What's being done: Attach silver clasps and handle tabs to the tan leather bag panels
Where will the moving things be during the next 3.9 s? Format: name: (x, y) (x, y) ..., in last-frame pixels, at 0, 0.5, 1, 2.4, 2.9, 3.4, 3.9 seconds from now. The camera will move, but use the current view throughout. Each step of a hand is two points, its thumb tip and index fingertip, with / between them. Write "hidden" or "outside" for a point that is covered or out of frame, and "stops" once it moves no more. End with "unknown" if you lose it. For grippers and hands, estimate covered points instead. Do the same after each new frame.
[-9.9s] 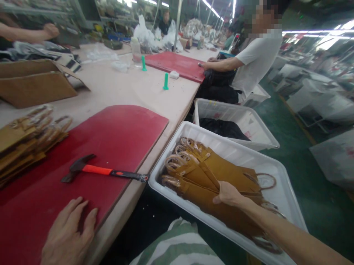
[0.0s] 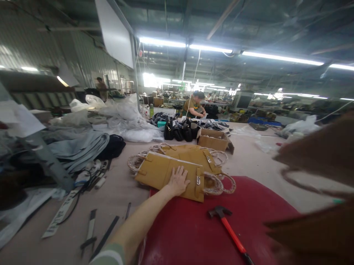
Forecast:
tan leather bag panels with wrapped handles and silver plate: hidden (177, 169) (178, 172) (194, 157) (282, 229) (184, 182) (189, 181)
stack of tan leather bag panels with silver clasps: (169, 175) (136, 215) stops
left hand: (189, 181)/(188, 172) (158, 206)/(158, 197) (174, 225)/(173, 209) (170, 202)/(169, 198) (153, 229)/(170, 232) (173, 224)/(172, 231) (178, 209)/(174, 211)

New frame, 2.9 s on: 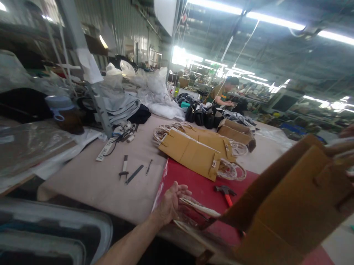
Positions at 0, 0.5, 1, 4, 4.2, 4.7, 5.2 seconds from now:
tan leather bag panels with wrapped handles and silver plate: (293, 210) (207, 154) (206, 158) (189, 172) stops
steel punch tool with cross guide: (124, 168) (124, 168) (124, 168) (125, 161) (126, 161) (133, 166) (156, 196)
left hand: (175, 179)/(186, 186) (189, 182)/(186, 187) (192, 175)/(189, 176) (129, 167)/(124, 168) (130, 168)/(123, 172) (140, 172)/(137, 173) (165, 199)/(168, 195)

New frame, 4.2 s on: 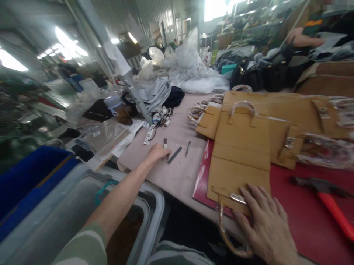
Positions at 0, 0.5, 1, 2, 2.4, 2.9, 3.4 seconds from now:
steel punch tool with cross guide: (165, 146) (174, 151) (203, 178) (207, 183) (207, 186) (215, 181) (220, 184)
left hand: (169, 151)/(164, 156) (177, 156)/(175, 157) (206, 186)/(209, 182) (210, 193)/(215, 188) (208, 194)/(214, 191) (214, 190)/(219, 188) (217, 190)/(221, 188)

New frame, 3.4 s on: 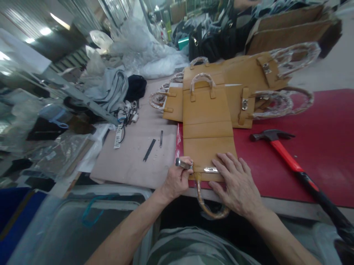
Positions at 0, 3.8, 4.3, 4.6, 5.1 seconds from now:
steel punch tool with cross guide: (184, 164) (193, 164) stops
right hand: (212, 179)/(212, 162) (282, 156)/(292, 169) unknown

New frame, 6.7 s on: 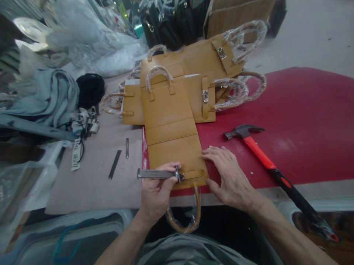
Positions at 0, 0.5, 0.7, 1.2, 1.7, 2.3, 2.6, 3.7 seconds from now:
steel punch tool with cross guide: (159, 174) (174, 179) (177, 180) (172, 176) (175, 173) (177, 173) (179, 173) (182, 165)
left hand: (173, 176)/(174, 171) (188, 179)/(191, 174) (191, 179)/(194, 175) (186, 177)/(188, 172) (186, 176)/(188, 172) (187, 176)/(189, 170) (190, 176)/(192, 172) (192, 172)/(196, 169)
right hand: (209, 178)/(202, 159) (211, 178)/(207, 176) (215, 178)/(207, 177) (212, 177)/(203, 172) (207, 174)/(201, 170) (206, 170)/(199, 168) stops

